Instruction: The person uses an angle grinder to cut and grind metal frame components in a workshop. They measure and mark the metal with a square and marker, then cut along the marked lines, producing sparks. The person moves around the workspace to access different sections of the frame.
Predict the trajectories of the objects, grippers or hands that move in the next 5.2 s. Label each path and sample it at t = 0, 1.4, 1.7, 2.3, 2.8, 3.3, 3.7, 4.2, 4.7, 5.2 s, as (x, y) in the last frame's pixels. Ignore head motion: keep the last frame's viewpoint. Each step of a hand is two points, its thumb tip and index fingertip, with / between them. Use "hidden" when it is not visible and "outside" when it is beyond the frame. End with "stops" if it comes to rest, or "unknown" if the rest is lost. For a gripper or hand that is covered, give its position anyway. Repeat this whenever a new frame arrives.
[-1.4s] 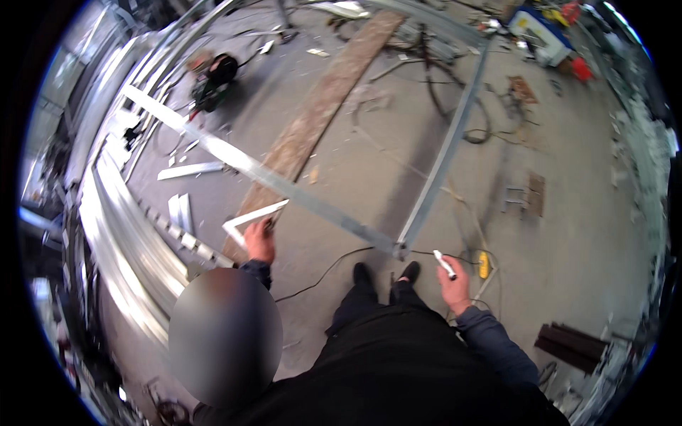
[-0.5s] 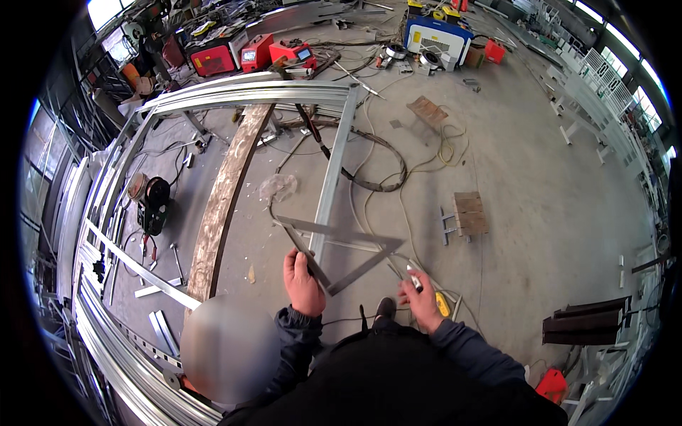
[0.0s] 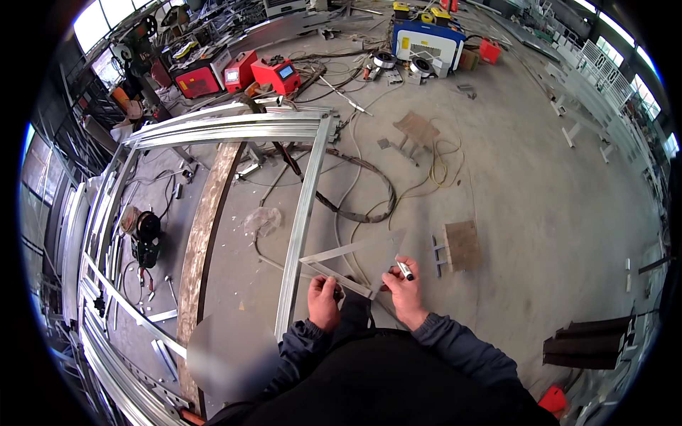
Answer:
metal triangle square: (357, 263) (337, 91) (322, 111) (318, 131) stops
white marker pen: (405, 271) (352, 86) (352, 101) (344, 121) (343, 120) (341, 120) (343, 120) (342, 121) (342, 120) (351, 113)
left hand: (332, 277)/(331, 278) (348, 106)/(344, 101) (344, 113)/(340, 110) (332, 134)/(332, 126) (334, 130)/(332, 120) stops
right hand: (385, 276)/(396, 259) (349, 90)/(347, 89) (344, 101)/(341, 104) (338, 121)/(337, 124) (336, 122)/(336, 124) (334, 120)/(336, 124) (335, 121)/(336, 124) (335, 121)/(338, 125) (335, 121)/(337, 124) (345, 113)/(345, 116)

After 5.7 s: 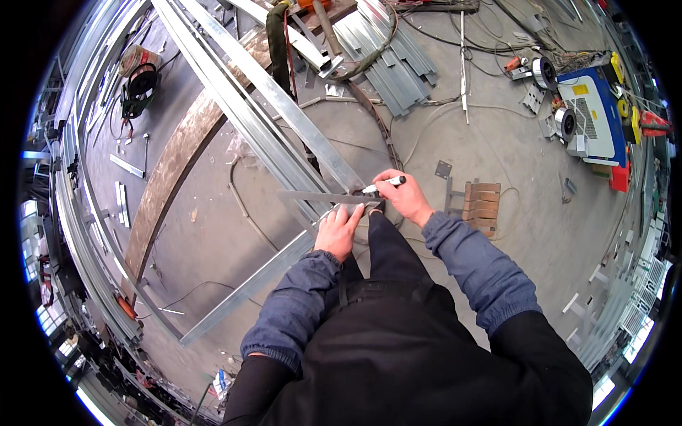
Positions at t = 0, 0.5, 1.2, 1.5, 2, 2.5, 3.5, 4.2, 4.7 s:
white marker pen: (384, 185) (366, 181) (363, 181) stops
right hand: (379, 184)/(375, 183) (362, 184)/(362, 183) (358, 186)/(358, 184) (357, 185)/(357, 184) (354, 187)/(355, 184) (363, 192)/(361, 188) stops

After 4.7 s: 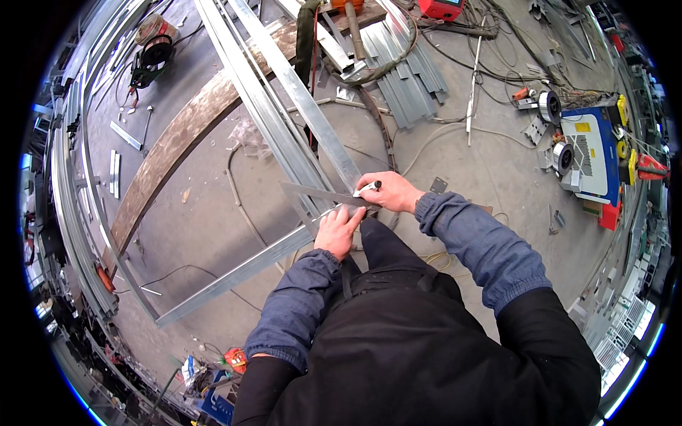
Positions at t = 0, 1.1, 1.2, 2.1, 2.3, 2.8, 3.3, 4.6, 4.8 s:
metal triangle square: (323, 202) (324, 202) (325, 202) (282, 269) (256, 273) (195, 281) (177, 349) (147, 386) (138, 367)
white marker pen: (369, 189) (388, 199) (397, 204) (357, 246) (335, 254) (260, 273) (170, 333) (136, 382) (130, 378)
left hand: (350, 232)/(363, 208) (350, 231)/(364, 208) (349, 231)/(364, 208) (319, 293)/(316, 278) (301, 298)/(298, 283) (227, 347)/(212, 332) (195, 373)/(187, 372) (137, 386)/(136, 381) (128, 380)/(130, 375)
right hand: (364, 195)/(361, 191) (387, 207)/(384, 199) (396, 211)/(394, 203) (349, 257)/(345, 241) (322, 266)/(320, 248) (252, 285)/(249, 267) (175, 337)/(166, 336) (138, 382)/(139, 381) (132, 378)/(133, 377)

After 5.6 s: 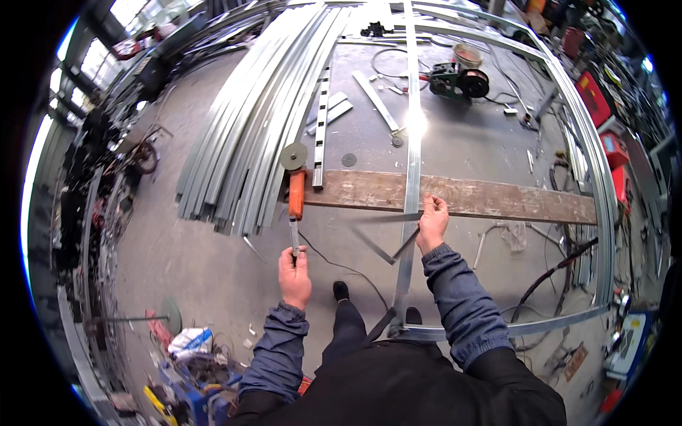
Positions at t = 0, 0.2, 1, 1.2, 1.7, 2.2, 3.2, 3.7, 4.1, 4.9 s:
metal triangle square: (390, 232) (374, 199) (365, 190) stops
white marker pen: (295, 239) (314, 213) (334, 190) stops
orange angle grinder: (296, 184) (296, 184) (296, 184) (299, 183) (298, 195) (379, 315) (377, 417) (369, 382) (368, 376) (373, 372)
left hand: (305, 254)/(306, 252) (312, 229)/(311, 227) (318, 206)/(308, 191) (305, 209)/(290, 198) (304, 227)/(302, 213) (336, 335)/(357, 311) (323, 411)/(348, 402) (350, 394)/(343, 391) (353, 390)/(344, 389) (356, 387)/(348, 385)
right hand: (428, 195)/(425, 200) (413, 198)/(411, 200) (380, 250)/(389, 251) (362, 284)/(371, 281) (334, 300)/(338, 298) (383, 331)/(380, 307) (380, 414)/(383, 406) (361, 380)/(371, 376) (361, 374)/(371, 370) (365, 371)/(374, 368)

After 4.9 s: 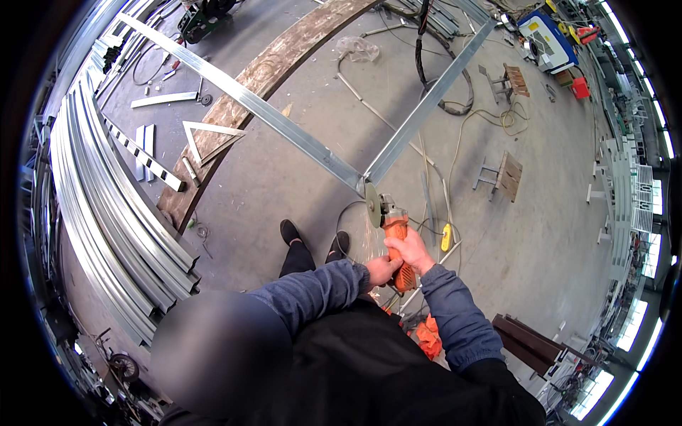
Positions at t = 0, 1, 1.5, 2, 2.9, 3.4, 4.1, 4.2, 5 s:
left hand: (403, 259)/(398, 267) (402, 275)/(402, 274) (402, 274)/(402, 266) (402, 282)/(404, 266) stops

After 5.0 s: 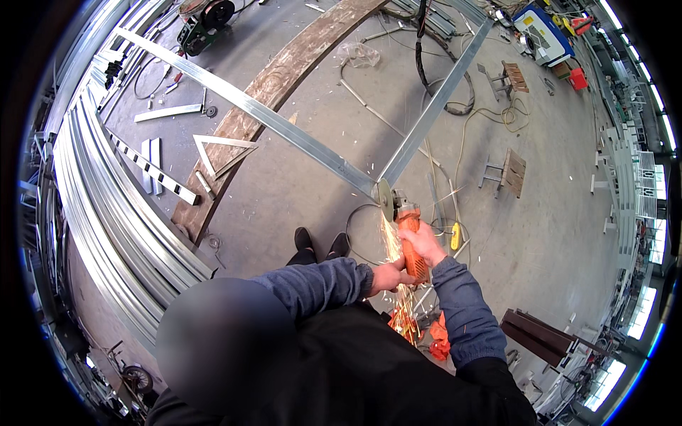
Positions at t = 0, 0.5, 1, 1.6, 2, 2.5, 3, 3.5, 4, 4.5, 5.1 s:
left hand: (417, 281)/(415, 257) (416, 281)/(416, 257) (419, 278)/(416, 255) (419, 278)/(417, 257) (419, 277)/(416, 256) (417, 277)/(413, 254) (416, 276)/(414, 258) (416, 283)/(417, 268) (403, 287)/(421, 259) (404, 290)/(422, 261) (405, 293)/(421, 262)

